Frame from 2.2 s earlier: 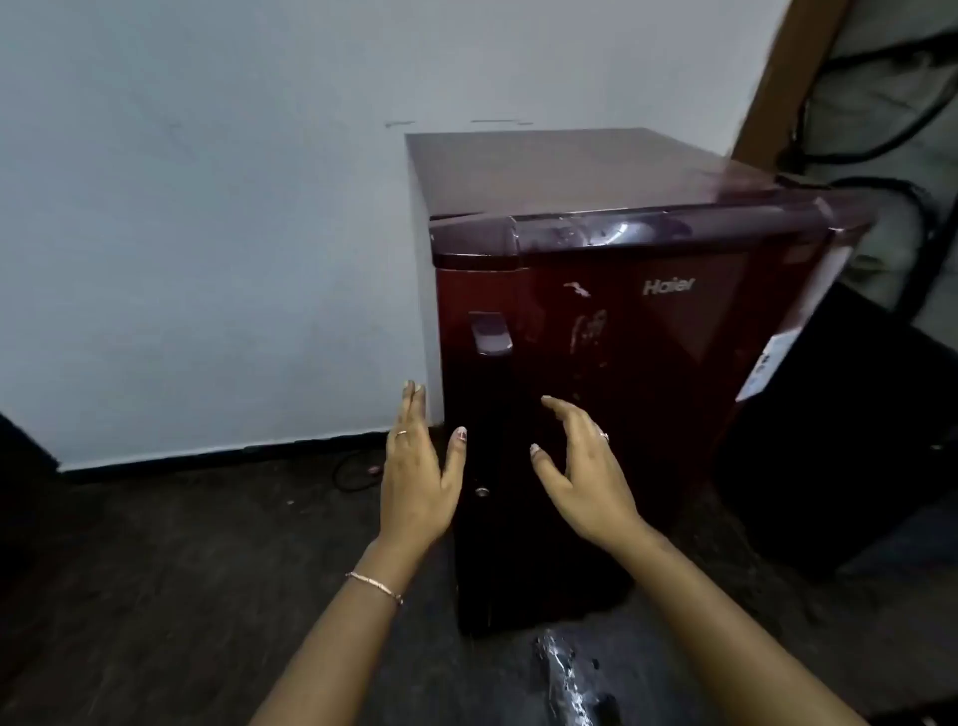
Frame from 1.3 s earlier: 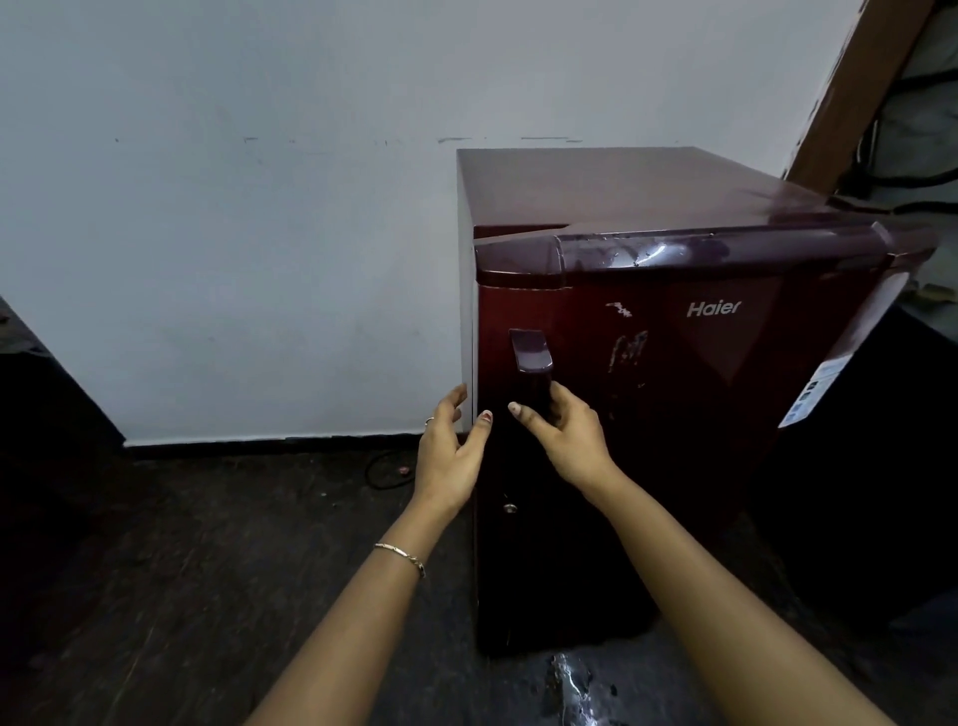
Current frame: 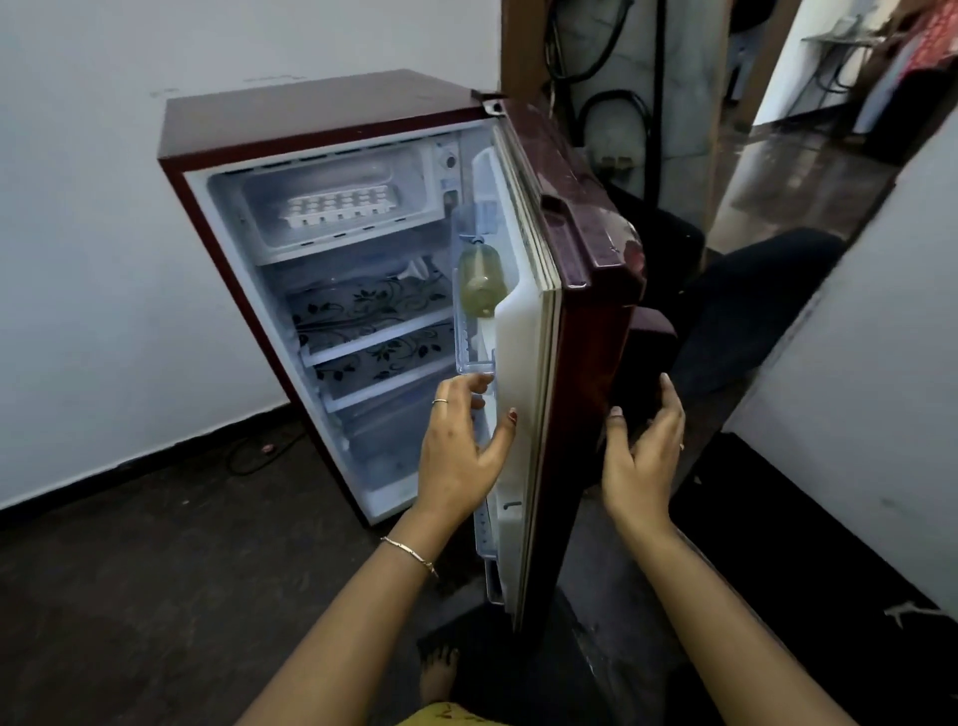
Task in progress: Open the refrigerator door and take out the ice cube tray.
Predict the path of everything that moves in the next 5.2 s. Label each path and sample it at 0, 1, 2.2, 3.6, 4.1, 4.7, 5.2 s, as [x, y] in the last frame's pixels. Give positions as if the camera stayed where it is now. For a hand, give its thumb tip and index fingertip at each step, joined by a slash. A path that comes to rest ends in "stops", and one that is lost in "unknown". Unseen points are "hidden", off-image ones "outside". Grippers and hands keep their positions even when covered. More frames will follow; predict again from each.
maroon refrigerator door: [554, 359] [621, 318] [645, 334] stops
white ice cube tray: [340, 205] [340, 205] [340, 205] [343, 207] [346, 203] [377, 250] [436, 343]
left hand: [514, 410]/[491, 379] [616, 355]/[628, 288] [406, 286]/[381, 260] [295, 204]/[299, 205] [295, 221]/[292, 217] [315, 272]/[315, 269] [358, 372]/[359, 356]
right hand: [617, 409]/[665, 374] [645, 362]/[662, 311] [458, 295]/[465, 259] [393, 202]/[388, 201] [406, 210]/[405, 202] [451, 251]/[449, 243] [524, 338]/[517, 331]

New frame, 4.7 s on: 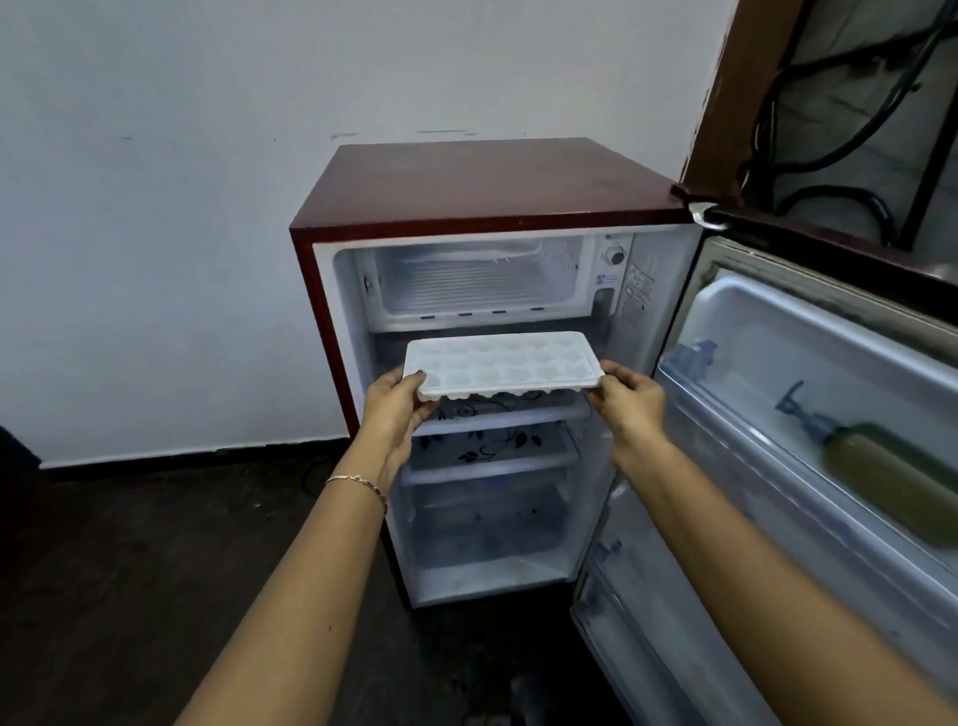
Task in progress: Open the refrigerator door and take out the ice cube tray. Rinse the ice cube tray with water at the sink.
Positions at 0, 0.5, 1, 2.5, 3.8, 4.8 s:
white ice cube tray: [503, 365] [554, 557] [680, 686] hidden hidden hidden
left hand: [424, 378]/[425, 369] [434, 557]/[442, 528] [539, 638]/[560, 612] unknown
right hand: [597, 385]/[596, 371] [688, 580]/[677, 563] outside unknown

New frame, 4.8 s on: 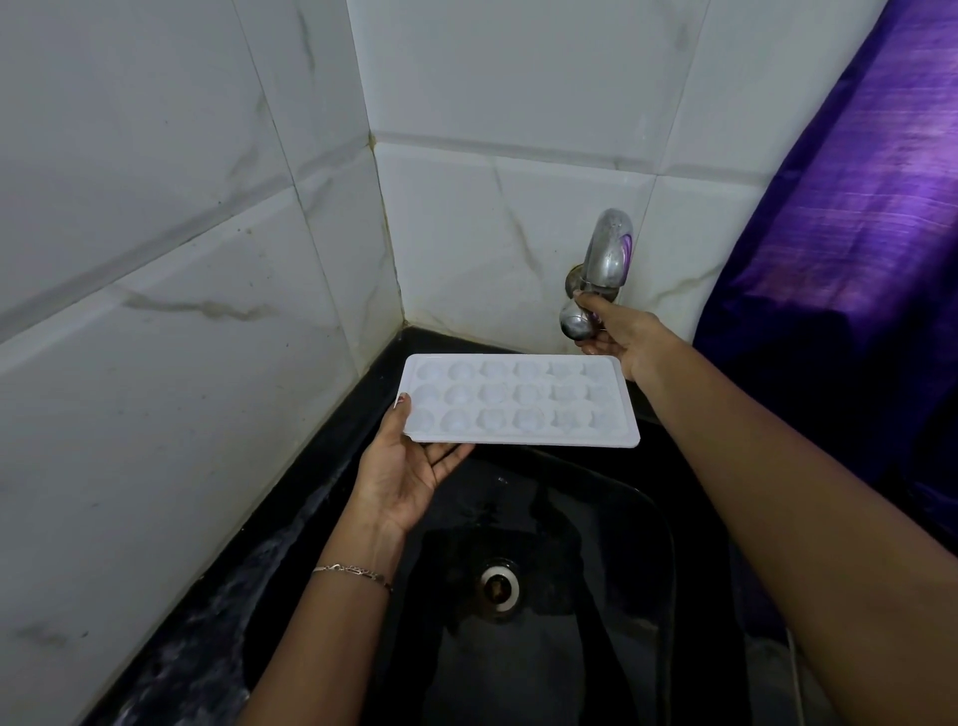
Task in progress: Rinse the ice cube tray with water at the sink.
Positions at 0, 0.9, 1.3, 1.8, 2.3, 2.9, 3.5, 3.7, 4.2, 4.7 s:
white ice cube tray: [516, 400] [521, 404] [526, 407] [531, 406] [609, 429] [567, 419] [587, 437] [551, 425] [615, 442] [566, 426]
left hand: [413, 397]/[435, 393] [420, 398]/[443, 393] [425, 398]/[447, 394] [430, 401]/[450, 395] [500, 411]/[528, 410] [465, 408]/[495, 408] [478, 406]/[518, 411] [449, 402]/[483, 405] [497, 405]/[537, 412] [462, 399]/[496, 404]
right hand: [570, 295]/[581, 318] [569, 294]/[583, 317] [572, 294]/[579, 314] [586, 301]/[586, 339] [520, 420]/[541, 368] [605, 428]/[647, 383] [518, 487]/[511, 421] [585, 470]/[608, 402] [519, 442]/[505, 389] [572, 459]/[589, 388]

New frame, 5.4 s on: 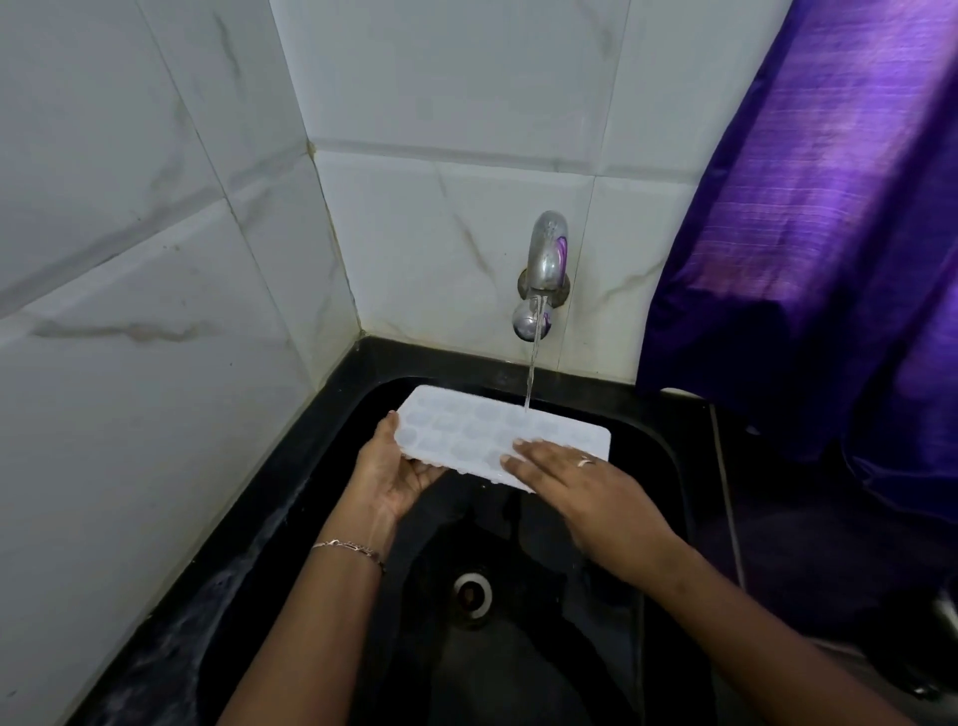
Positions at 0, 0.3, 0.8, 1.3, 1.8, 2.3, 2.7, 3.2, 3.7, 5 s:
white ice cube tray: [501, 440] [489, 468] [512, 463] [553, 416] [582, 415] [571, 429] [523, 428] [520, 423] [529, 429] [512, 417]
left hand: [399, 412]/[434, 421] [384, 423]/[424, 455] [401, 415]/[439, 429] [452, 394]/[481, 401] [469, 400]/[499, 400] [475, 411]/[500, 413] [424, 413]/[453, 417] [415, 409]/[443, 409] [424, 408]/[455, 414] [414, 389]/[441, 393]
right hand: [568, 498]/[506, 453] [537, 502]/[543, 468] [599, 414]/[580, 437] [548, 376]/[589, 339] [477, 428]/[469, 385] [556, 489]/[531, 439] [520, 459]/[567, 412] [460, 417]/[497, 354] [489, 395]/[518, 342] [475, 393]/[532, 339]

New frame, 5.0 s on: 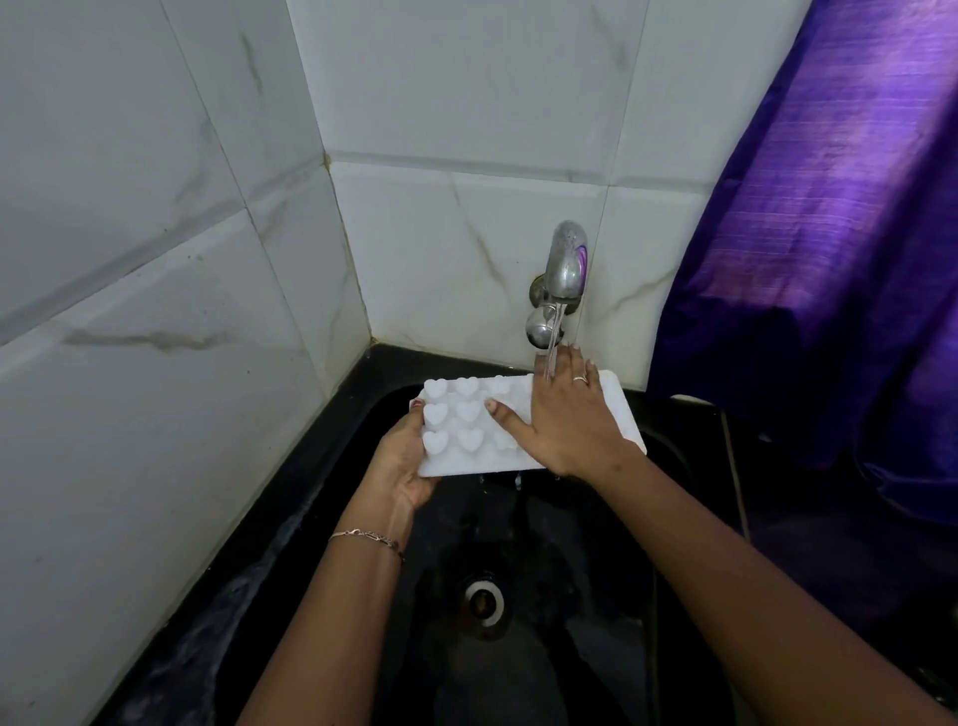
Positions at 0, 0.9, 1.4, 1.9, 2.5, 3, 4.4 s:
white ice cube tray: [527, 424] [509, 460] [504, 534] [502, 545] [496, 539] [467, 527] [472, 472]
left hand: [429, 396]/[457, 400] [422, 448]/[444, 452] [390, 469]/[441, 502] [392, 528]/[416, 526] [394, 531]/[406, 529] [356, 497]/[384, 504] [362, 453]/[389, 452]
right hand: [492, 400]/[547, 347] [607, 493]/[579, 432] [594, 523]/[597, 511] [594, 512]/[589, 508] [593, 528]/[579, 530] [564, 503]/[545, 499] [564, 445]/[546, 441]

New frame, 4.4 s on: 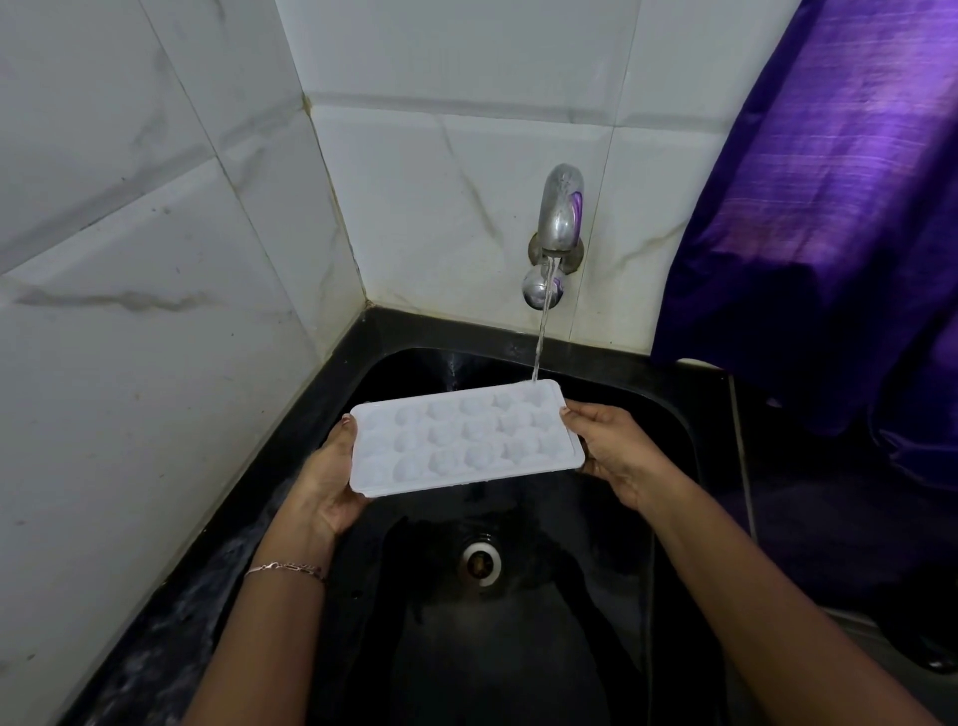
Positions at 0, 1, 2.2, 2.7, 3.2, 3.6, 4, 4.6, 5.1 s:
white ice cube tray: [465, 437] [509, 433] [566, 425] [595, 423] [618, 423] [616, 438] [524, 505] [449, 471] [461, 438]
left hand: [353, 418]/[382, 417] [396, 402]/[424, 401] [453, 384]/[478, 381] [480, 380]/[506, 383] [501, 378]/[527, 382] [495, 393]/[522, 395] [403, 473]/[444, 478] [329, 474]/[360, 462] [343, 446]/[371, 434]
right hand: [560, 411]/[542, 406] [608, 414]/[594, 406] [669, 415]/[658, 403] [698, 419]/[687, 407] [727, 420]/[712, 410] [726, 434]/[714, 424] [634, 483]/[620, 478] [556, 442]/[555, 429] [565, 413]/[562, 403]

